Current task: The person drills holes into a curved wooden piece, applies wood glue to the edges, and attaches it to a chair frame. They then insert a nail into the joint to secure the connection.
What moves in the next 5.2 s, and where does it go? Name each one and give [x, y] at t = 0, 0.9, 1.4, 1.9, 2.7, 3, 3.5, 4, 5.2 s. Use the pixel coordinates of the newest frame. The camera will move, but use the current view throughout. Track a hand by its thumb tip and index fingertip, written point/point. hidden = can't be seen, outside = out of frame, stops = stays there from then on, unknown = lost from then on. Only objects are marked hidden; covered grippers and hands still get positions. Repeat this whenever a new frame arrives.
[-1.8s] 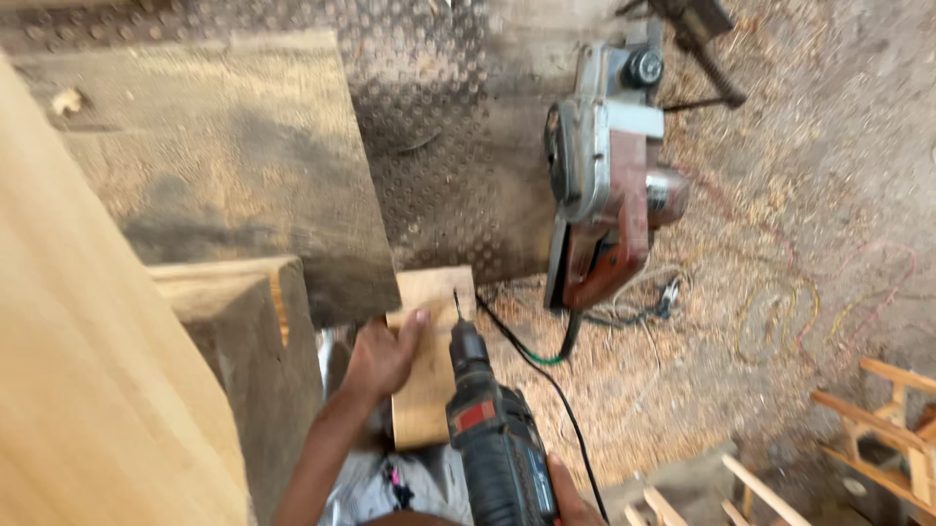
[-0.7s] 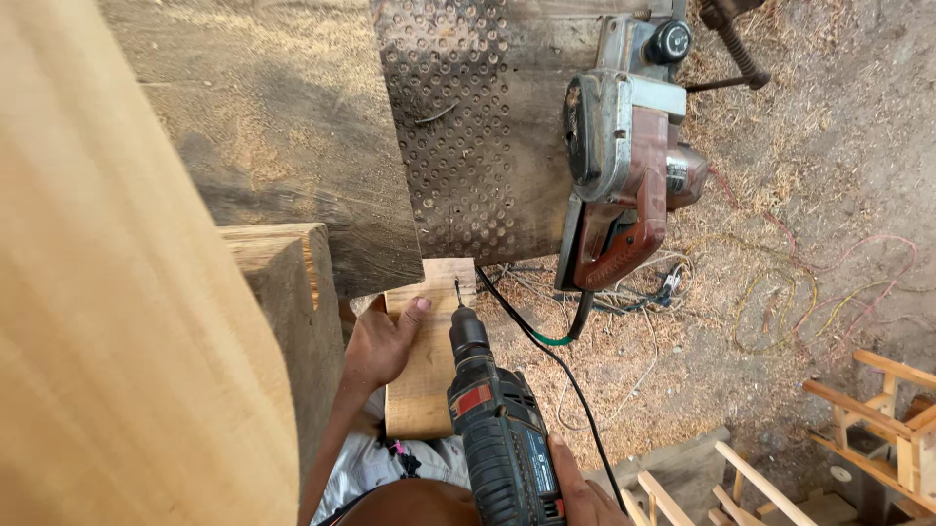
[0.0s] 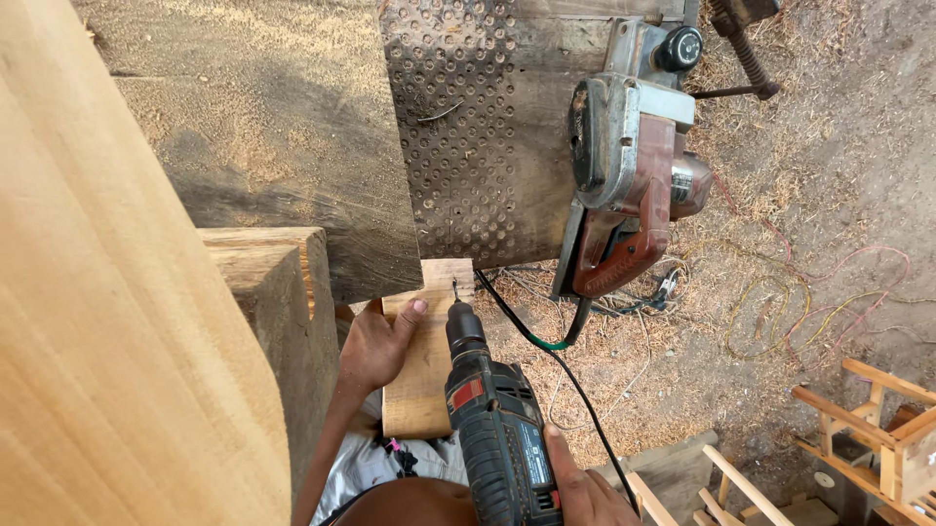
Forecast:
black electric drill: [493, 427] [492, 419] [483, 401] [479, 410] [495, 448] [572, 494] [700, 519] [677, 505] [527, 427]
small curved wooden piece: [423, 351] [421, 350] [418, 353] [420, 344] [430, 353] [436, 385] [507, 520] [520, 418] [456, 343]
left hand: [424, 299]/[393, 308] [420, 298]/[393, 302] [415, 290]/[398, 299] [422, 278]/[388, 293] [424, 280]/[397, 265] [441, 356]/[395, 342] outside/[470, 490] [512, 452]/[466, 368] [449, 321]/[428, 325]
right hand: [549, 506]/[561, 428] [551, 484]/[555, 413] [542, 469]/[544, 388] [513, 501]/[543, 413] outside/[561, 469] outside/[598, 502] outside outside/[665, 521] outside/[585, 450]

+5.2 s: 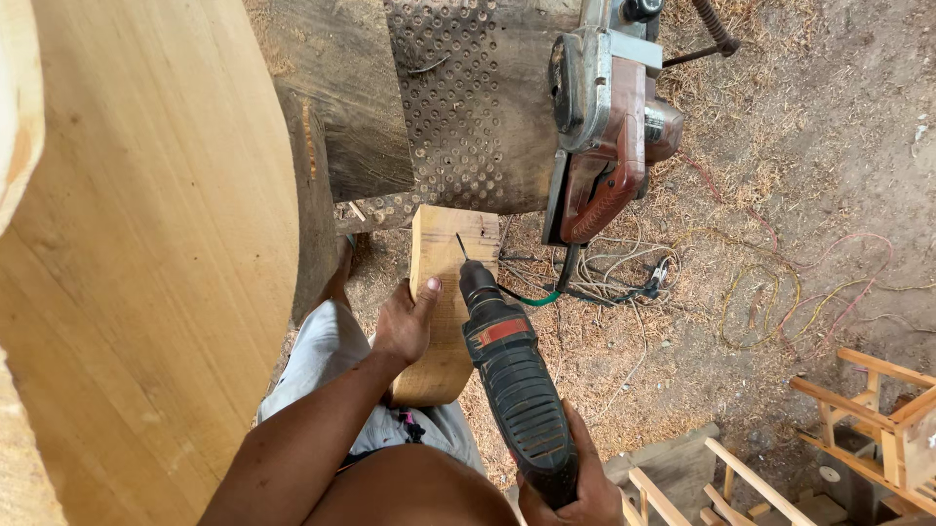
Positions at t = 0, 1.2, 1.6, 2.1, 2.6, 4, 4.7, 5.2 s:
left hand: [438, 275]/[420, 292] [437, 277]/[419, 294] [438, 278]/[420, 292] [440, 278]/[421, 293] [440, 284]/[412, 298] [441, 292]/[409, 295] stops
right hand: [528, 476]/[574, 402] [545, 483]/[577, 406] [554, 479]/[579, 411] [547, 478]/[583, 392] [527, 452]/[571, 385] [559, 410]/[557, 386] [559, 402]/[533, 406] [557, 402]/[533, 406]

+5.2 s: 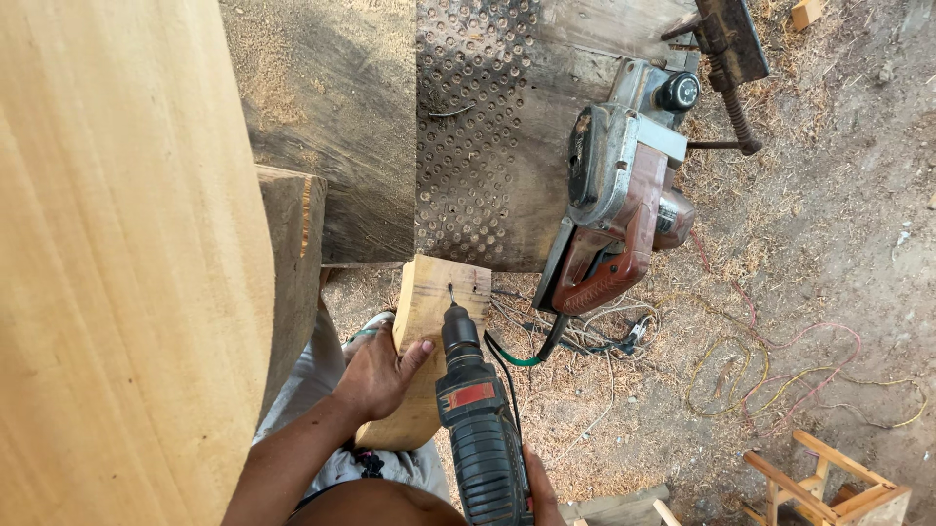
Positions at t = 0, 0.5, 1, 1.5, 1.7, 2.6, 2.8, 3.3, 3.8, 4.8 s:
black electric drill: [478, 430] [482, 426] [479, 419] [479, 402] [482, 403] [553, 459] [552, 452] [550, 447] [608, 501] outside
small curved wooden piece: [429, 351] [429, 351] [426, 354] [428, 349] [428, 351] [417, 355] [399, 360] [401, 365] [421, 426] [467, 342]
left hand: [431, 341]/[401, 333] [431, 342]/[401, 335] [432, 343]/[405, 337] [434, 347]/[403, 337] [434, 341]/[397, 337] [410, 336]/[360, 313] [387, 340]/[331, 319] [430, 430]/[443, 377] [395, 462]/[433, 411] [458, 346]/[434, 317]
right hand: [532, 448]/[506, 447] [532, 455]/[515, 442] [518, 472]/[530, 432] [503, 485]/[536, 409] [505, 483]/[539, 403] [557, 507]/[553, 477] [557, 493]/[539, 475] [556, 479]/[527, 470] outside/[590, 498] outside

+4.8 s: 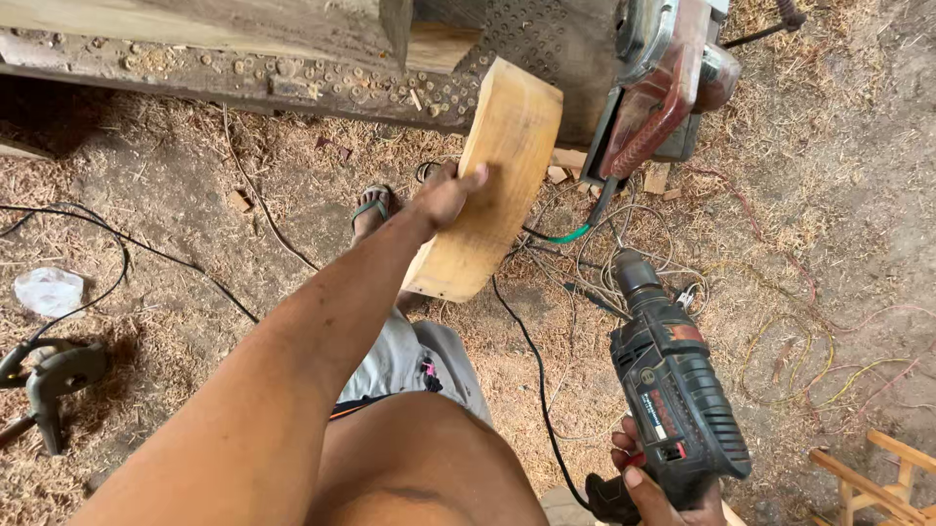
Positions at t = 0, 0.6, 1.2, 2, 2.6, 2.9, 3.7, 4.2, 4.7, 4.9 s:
black electric drill: [676, 387] [613, 349] [554, 286] [520, 268] [516, 263] [524, 277] [522, 291] [515, 299] [502, 326] [502, 326]
small curved wooden piece: [491, 184] [481, 209] [475, 203] [470, 195] [467, 199] [465, 203] [463, 200] [462, 209] stops
left hand: [483, 168]/[461, 172] [469, 180]/[444, 189] [464, 187]/[438, 187] [458, 183]/[439, 190] [461, 197]/[432, 199] [471, 208]/[429, 204] [468, 203]/[427, 202] [468, 213]/[426, 206] [463, 218]/[422, 204] [462, 219]/[419, 199]
right hand: [634, 467]/[662, 413] [579, 436]/[600, 387] [538, 369]/[580, 328] [512, 347]/[565, 297] [501, 328]/[563, 280] [504, 340]/[561, 292] [529, 341]/[548, 307] [540, 338]/[545, 313] [549, 347]/[541, 331] [547, 350]/[542, 334]

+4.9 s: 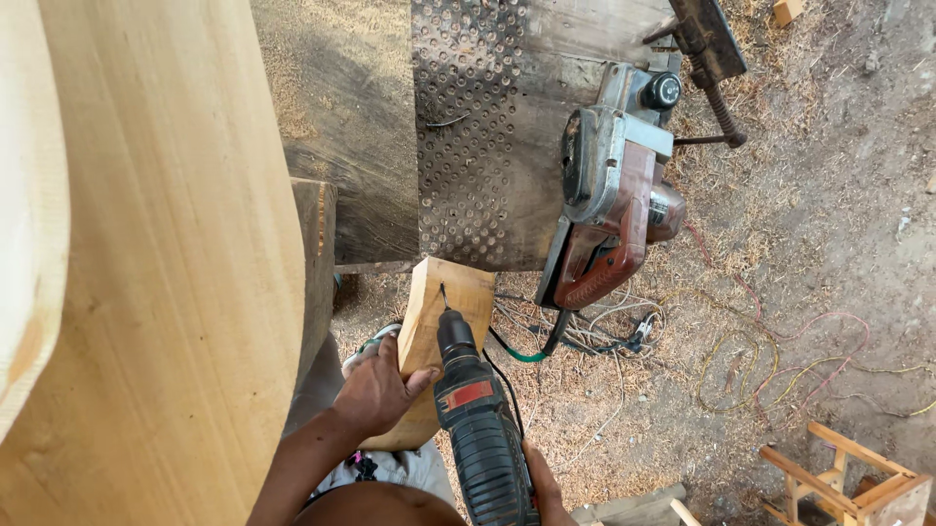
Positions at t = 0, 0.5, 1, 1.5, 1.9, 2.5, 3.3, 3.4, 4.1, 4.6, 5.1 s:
black electric drill: [481, 430] [477, 428] [480, 423] [479, 424] [482, 416] [484, 406] [481, 413] [487, 420] [514, 440] stops
left hand: [432, 371]/[383, 335] [433, 371]/[385, 334] [433, 373]/[385, 336] [430, 374]/[384, 339] [429, 373]/[385, 338] [430, 374]/[386, 342] [445, 367]/[395, 299] [444, 369]/[394, 302] [452, 369]/[389, 307] stops
right hand: [527, 458]/[521, 434] [523, 469]/[527, 434] [513, 475]/[528, 424] [513, 490]/[537, 424] [512, 493]/[540, 420] [503, 484]/[539, 403] [503, 501]/[538, 427] [508, 509]/[541, 434] outside/[564, 471] outside/[560, 458] [528, 513]/[557, 444]

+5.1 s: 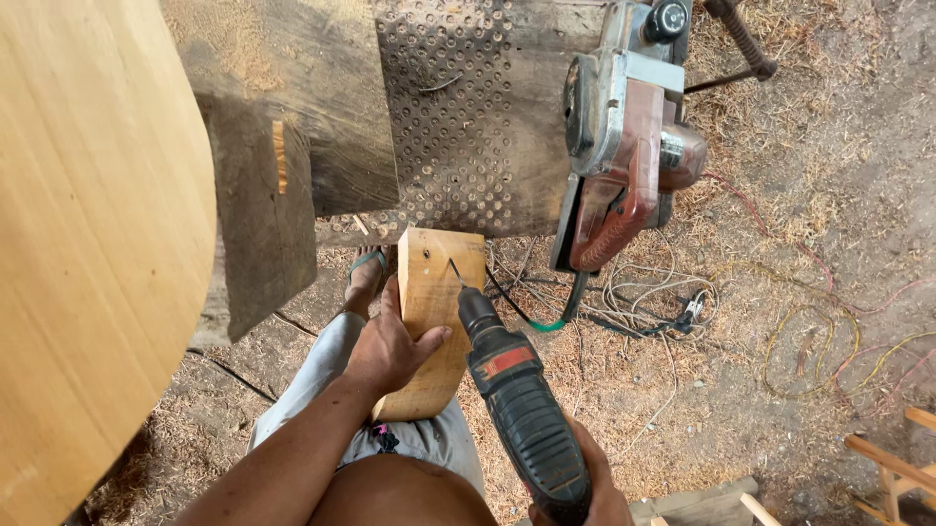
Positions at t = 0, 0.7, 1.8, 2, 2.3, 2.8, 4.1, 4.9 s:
black electric drill: [522, 403] [505, 412] [529, 409] [534, 410] [532, 414] [542, 409] [524, 422] [519, 421]
right hand: [539, 484]/[572, 413] [538, 470]/[563, 431] [548, 491]/[582, 429] [544, 492]/[584, 425] [546, 499]/[576, 429] [565, 489]/[590, 428] [570, 454]/[568, 424] [569, 449]/[561, 421]

